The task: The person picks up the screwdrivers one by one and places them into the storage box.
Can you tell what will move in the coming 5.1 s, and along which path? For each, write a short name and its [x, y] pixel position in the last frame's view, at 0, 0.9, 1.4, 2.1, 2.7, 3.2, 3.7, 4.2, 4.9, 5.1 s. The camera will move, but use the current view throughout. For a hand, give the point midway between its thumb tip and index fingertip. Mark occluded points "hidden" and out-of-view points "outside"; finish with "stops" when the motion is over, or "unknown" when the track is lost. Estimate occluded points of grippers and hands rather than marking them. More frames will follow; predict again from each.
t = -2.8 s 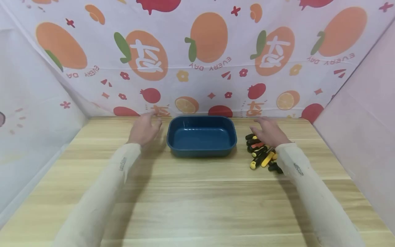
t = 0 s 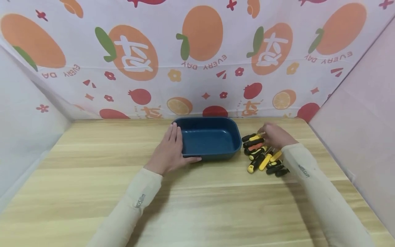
yellow-handled screwdriver: [259, 137] [255, 134] [234, 124] [193, 136] [193, 148] [194, 150] hidden hidden hidden hidden
right hand: [251, 139] [251, 138] [234, 123] [192, 141] [190, 152] [191, 153] [192, 154] [192, 155] [231, 126] [244, 132]

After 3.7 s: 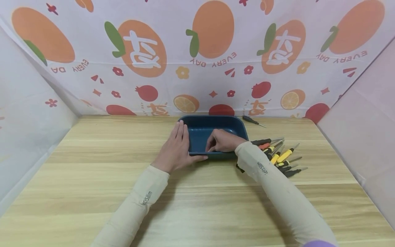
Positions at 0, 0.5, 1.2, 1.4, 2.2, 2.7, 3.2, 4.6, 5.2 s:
long black screwdriver: [266, 141] [266, 141] [266, 141] [266, 141] [261, 142] [262, 138] [259, 128] [204, 141] [203, 146]
right hand: [198, 153] [197, 154] [238, 125] [251, 132] [257, 140] [256, 138] [255, 129] [199, 141] [197, 146]

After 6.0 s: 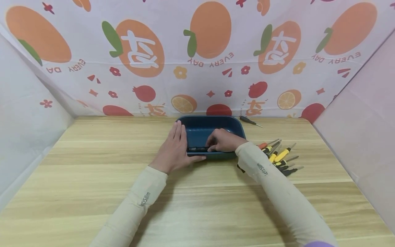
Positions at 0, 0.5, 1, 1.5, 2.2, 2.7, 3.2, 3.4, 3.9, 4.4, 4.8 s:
small black screwdriver: [249, 121] [249, 121] [248, 120] [246, 119] [247, 121] [249, 128] [249, 130] [249, 125] [238, 112] [216, 117] [204, 132]
right hand: [196, 150] [199, 141] [222, 117] [240, 119] [246, 137] [244, 133] [245, 133] [245, 130] [233, 116] [210, 121] [198, 134]

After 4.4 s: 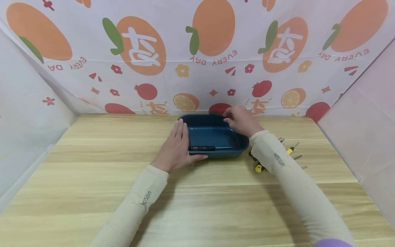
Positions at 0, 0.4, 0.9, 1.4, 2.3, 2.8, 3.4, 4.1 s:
small black screwdriver: [218, 116] [206, 131] [201, 141] stops
right hand: [213, 119] [201, 133] [196, 143] [195, 144] [222, 121] [255, 144] [254, 145] [251, 142]

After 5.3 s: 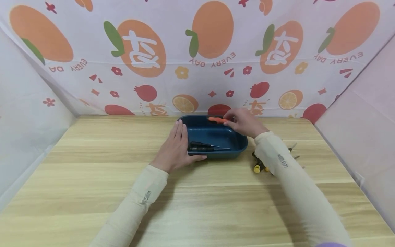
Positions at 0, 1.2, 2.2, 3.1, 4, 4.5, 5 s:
orange and black screwdriver: [220, 120] [204, 138] stops
slim black and yellow screwdriver: [264, 152] [264, 152] [264, 152] [264, 152] [261, 149] [260, 141] [248, 123]
right hand: [213, 122] [197, 140] [203, 130] [257, 145] [258, 148] [258, 140] [246, 124]

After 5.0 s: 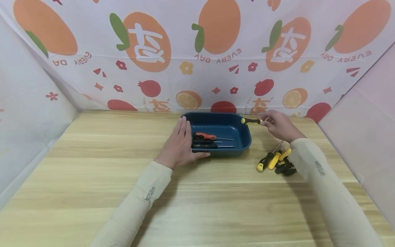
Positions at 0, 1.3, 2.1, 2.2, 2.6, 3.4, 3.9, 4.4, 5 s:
slim black and yellow screwdriver: [254, 121] [208, 130] stops
thick black screwdriver with yellow cap: [266, 160] [266, 160] [266, 160] [266, 160] [266, 160] [266, 160] [266, 161] [262, 155] [264, 145]
right hand: [250, 122] [204, 131] [202, 133] [202, 132] [204, 131] [263, 137] [262, 155] [258, 153] [260, 144]

